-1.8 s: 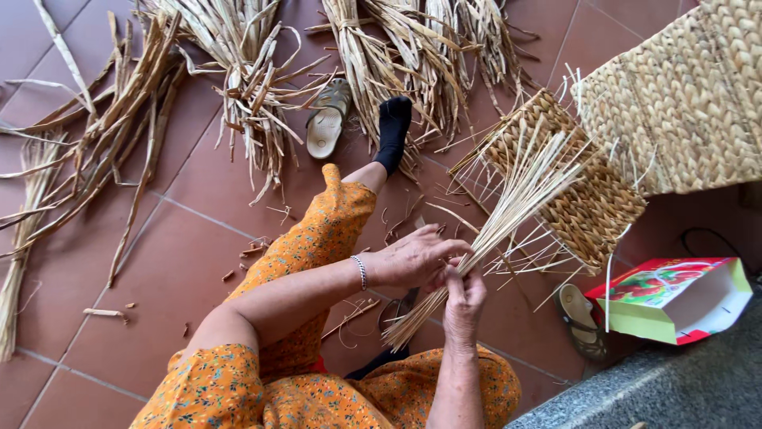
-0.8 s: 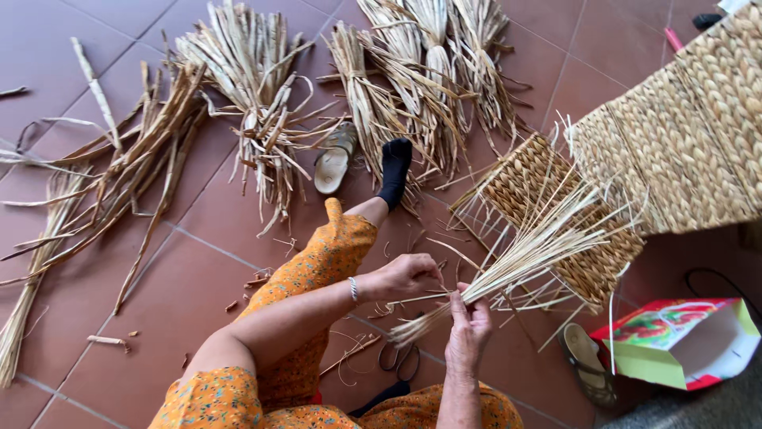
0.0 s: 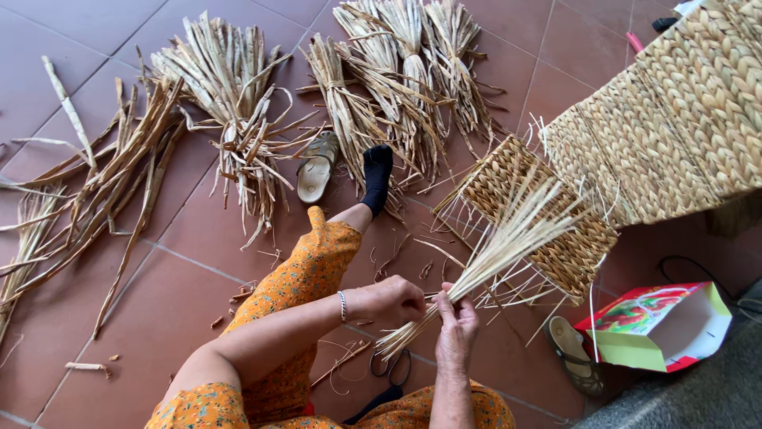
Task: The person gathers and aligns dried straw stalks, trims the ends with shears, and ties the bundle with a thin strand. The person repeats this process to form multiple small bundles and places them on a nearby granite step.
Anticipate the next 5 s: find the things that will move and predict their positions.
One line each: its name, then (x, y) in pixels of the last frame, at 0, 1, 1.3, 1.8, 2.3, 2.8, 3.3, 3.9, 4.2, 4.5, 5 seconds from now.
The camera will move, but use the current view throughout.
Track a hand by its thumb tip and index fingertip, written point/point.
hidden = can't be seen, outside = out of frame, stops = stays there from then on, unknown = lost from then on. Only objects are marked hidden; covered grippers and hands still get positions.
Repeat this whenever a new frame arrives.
tied straw bundle: (479, 272) (468, 260) (457, 267) (440, 266) (416, 266) (372, 185) outside outside outside outside outside
left hand: (416, 318)/(418, 313) (429, 296)/(428, 300) (411, 309)/(404, 306) (401, 293)/(386, 295) (373, 285)/(383, 283) (362, 227)/(370, 226) (339, 181)/(340, 189) (306, 161)/(306, 167) (317, 170)/(318, 175) (313, 147)/(312, 155) (367, 153)/(372, 161)
right hand: (442, 296)/(444, 286) (435, 298)/(437, 285) (430, 302)/(432, 286) (423, 303)/(416, 284) (408, 283)/(400, 265) (357, 237)/(380, 223) outside outside outside outside outside

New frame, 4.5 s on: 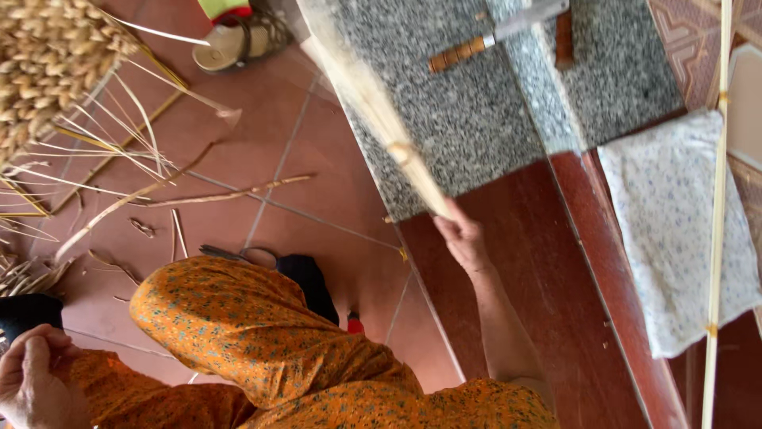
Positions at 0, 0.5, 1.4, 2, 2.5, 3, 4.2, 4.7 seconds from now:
tied straw bundle: (383, 125) (459, 179) (150, 180) (156, 176) (169, 164) (197, 140) (337, 223) (501, 287)
thin tied straw bundle: (391, 141) (454, 185) (156, 175) (164, 168) (179, 158) (209, 135) (349, 233) (510, 293)
knife with light wooden handle: (495, 37) (495, 37) (495, 37) (521, 27) (568, 19) (595, 32) stops
left hand: (35, 336)/(51, 334) (13, 277)/(30, 267) (199, 201)/(197, 199) (207, 215)/(209, 210) (221, 206)/(225, 199) (254, 187)/(267, 171) (235, 152)/(242, 146) (236, 164)/(243, 159)
right hand: (437, 214)/(442, 191) (464, 280)/(479, 265) (428, 61)/(462, 76) (511, 68)/(534, 68) (553, 75)/(571, 74) (318, 200)/(333, 158) (369, 291)/(369, 297) (480, 329)/(475, 335)

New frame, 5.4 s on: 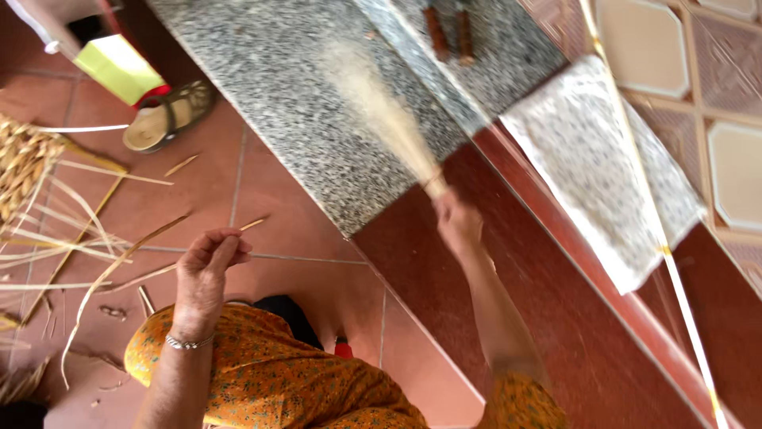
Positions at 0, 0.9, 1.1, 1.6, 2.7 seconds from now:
tied straw bundle: (402, 141) (371, 97) (351, 100) (360, 35) (360, 45)
thin tied straw bundle: (402, 141) (369, 106) (351, 100) (360, 35) (360, 45)
olive clog sandal: (168, 116) (168, 116) (168, 116) (168, 116) (233, 126)
long curved straw strand: (107, 272) (107, 272) (107, 272) (107, 272) (262, 308)
left hand: (231, 241)/(238, 235) (109, 360)/(111, 352) (112, 405)/(111, 399) (168, 373)/(170, 365) (328, 263)/(323, 255)
right hand: (433, 207)/(434, 204) (392, 135)/(398, 141) (389, 139)/(387, 145) (341, 101)/(345, 105) (347, 69)/(352, 74)

